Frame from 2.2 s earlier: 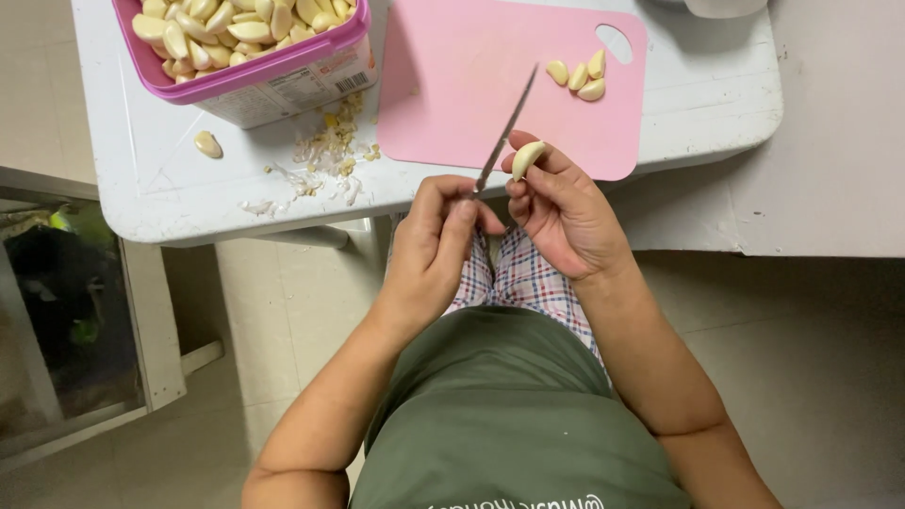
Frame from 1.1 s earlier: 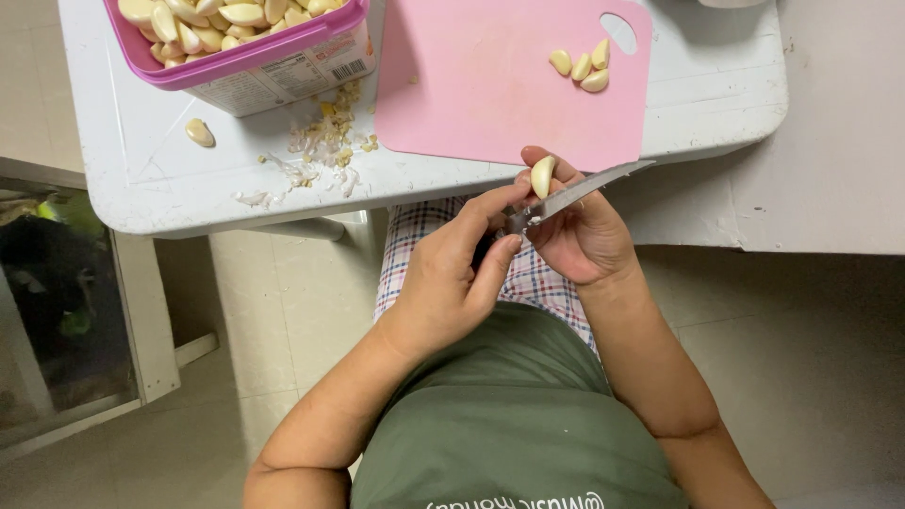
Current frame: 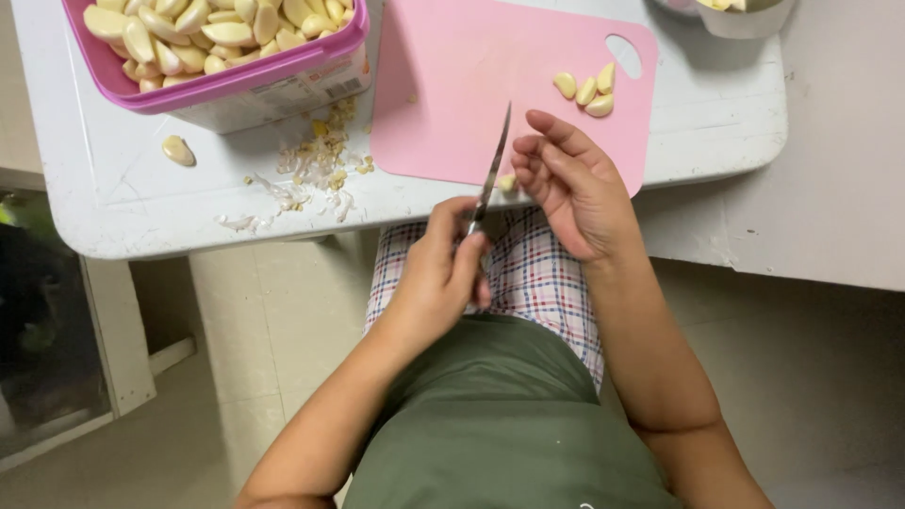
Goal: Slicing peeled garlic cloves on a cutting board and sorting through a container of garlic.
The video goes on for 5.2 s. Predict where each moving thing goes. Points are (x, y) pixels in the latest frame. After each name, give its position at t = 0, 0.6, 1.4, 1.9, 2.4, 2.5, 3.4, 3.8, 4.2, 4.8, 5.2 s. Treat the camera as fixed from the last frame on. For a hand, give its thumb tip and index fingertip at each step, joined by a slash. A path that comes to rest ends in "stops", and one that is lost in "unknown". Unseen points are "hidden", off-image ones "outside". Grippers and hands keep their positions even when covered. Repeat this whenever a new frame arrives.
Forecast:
green-handled knife: (489, 184) (450, 166) (479, 185) (471, 178) (483, 186) (485, 186) (488, 186) (487, 187) (485, 187) (488, 184) (482, 198)
peeled garlic clove: (506, 182) (514, 127) (504, 142) stops
left hand: (472, 236)/(477, 206) (446, 211)/(434, 165) (458, 236)/(465, 210) (438, 241)/(451, 191) (451, 269)/(468, 208) (452, 274)/(469, 211) (453, 274)/(474, 208) (454, 276)/(474, 208) (448, 278)/(472, 209) (449, 277)/(470, 210) (441, 292)/(466, 222)
right hand: (547, 150)/(534, 117) (552, 133)/(544, 110) (507, 154)/(513, 137) (503, 152)/(509, 134) stops

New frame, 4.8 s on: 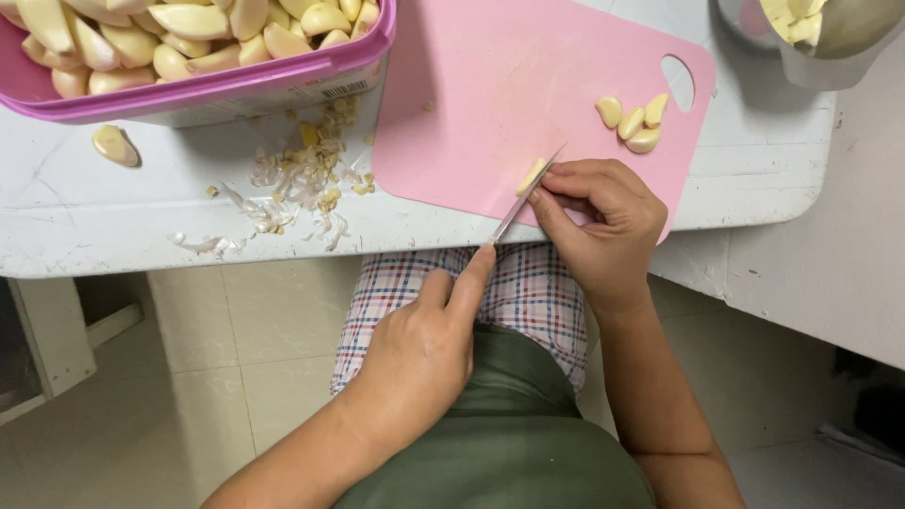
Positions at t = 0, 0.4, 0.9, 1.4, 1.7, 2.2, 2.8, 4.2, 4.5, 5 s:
left hand: (453, 323)/(485, 250) (442, 335)/(477, 263) (450, 322)/(486, 251) (440, 328)/(477, 256) (455, 299)/(493, 226) (450, 322)/(483, 248) (448, 318)/(484, 247) (442, 330)/(479, 256) (456, 303)/(490, 231) (449, 324)/(483, 252)

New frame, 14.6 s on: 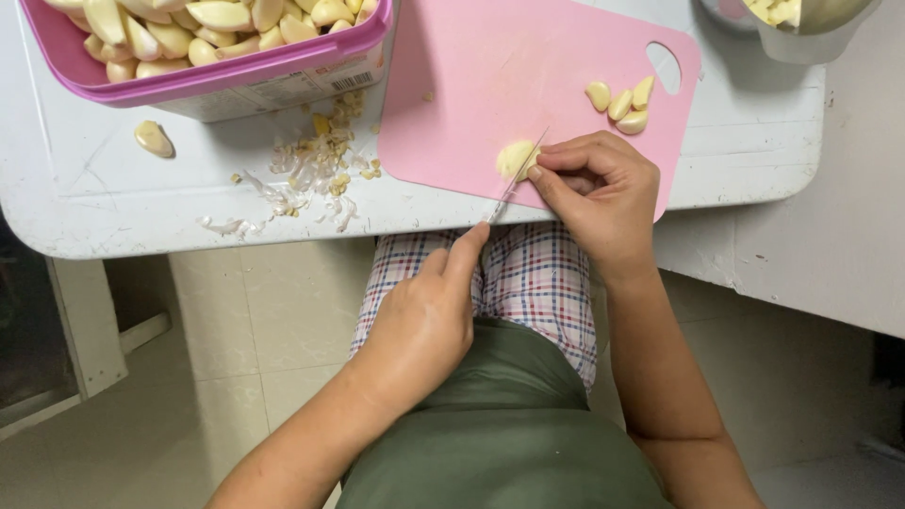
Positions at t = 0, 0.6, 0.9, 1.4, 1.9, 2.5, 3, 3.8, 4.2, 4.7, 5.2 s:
green-handled knife: (499, 206) (499, 211) (504, 203) (504, 202) (505, 191) (499, 212) (504, 206) (512, 187) (512, 186) (496, 203) (484, 216)
peeled garlic clove: (530, 161) (530, 161) (531, 161) (530, 160) (529, 160) (531, 159) (533, 159) (531, 162) (531, 160) (525, 167) (564, 155)
left hand: (451, 287)/(480, 224) (448, 301)/(478, 235) (456, 288)/(484, 224) (457, 289)/(486, 225) (459, 276)/(486, 212) (449, 301)/(477, 234) (456, 293)/(485, 227) (463, 276)/(495, 210) (462, 272)/(494, 207) (455, 263)/(478, 222) (444, 253)/(469, 227)
right hand: (529, 168)/(542, 154) (529, 168)/(544, 154) (528, 168)/(543, 154) (528, 167)/(542, 154) (530, 168)/(543, 155) (528, 167)/(543, 153) (528, 166)/(542, 152) (529, 168)/(541, 153) (528, 167)/(541, 152) (523, 176)/(537, 152) (563, 169)/(586, 127)

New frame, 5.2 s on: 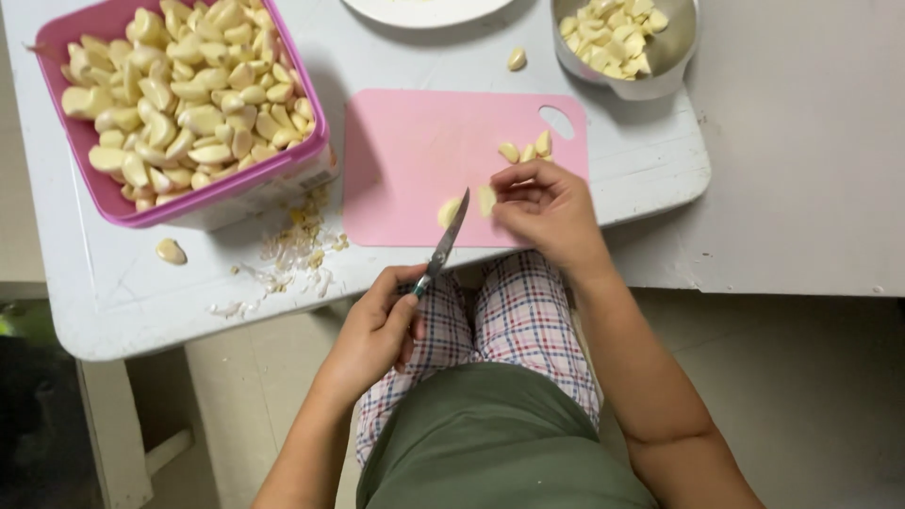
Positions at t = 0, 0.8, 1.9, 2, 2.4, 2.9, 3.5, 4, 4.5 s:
green-handled knife: (437, 262) (440, 276) (426, 237) (432, 222) (437, 220) (449, 248) (448, 247) (450, 254) (453, 256)
peeled garlic clove: (518, 58) (518, 58) (491, 204) (478, 218) (470, 227) (474, 221) stops
left hand: (408, 298)/(428, 274) (409, 313)/(428, 288) (434, 294)/(423, 261) (454, 281)/(431, 246) (443, 269)/(428, 246) (432, 318)/(435, 267) (426, 319)/(435, 269) (425, 326)/(436, 275) (429, 330)/(440, 276)
right hand: (488, 212)/(498, 177) outside (507, 215)/(486, 181) (496, 234)/(477, 198) (479, 245)/(469, 209) (470, 234)/(474, 202) (469, 224)/(474, 208) stops

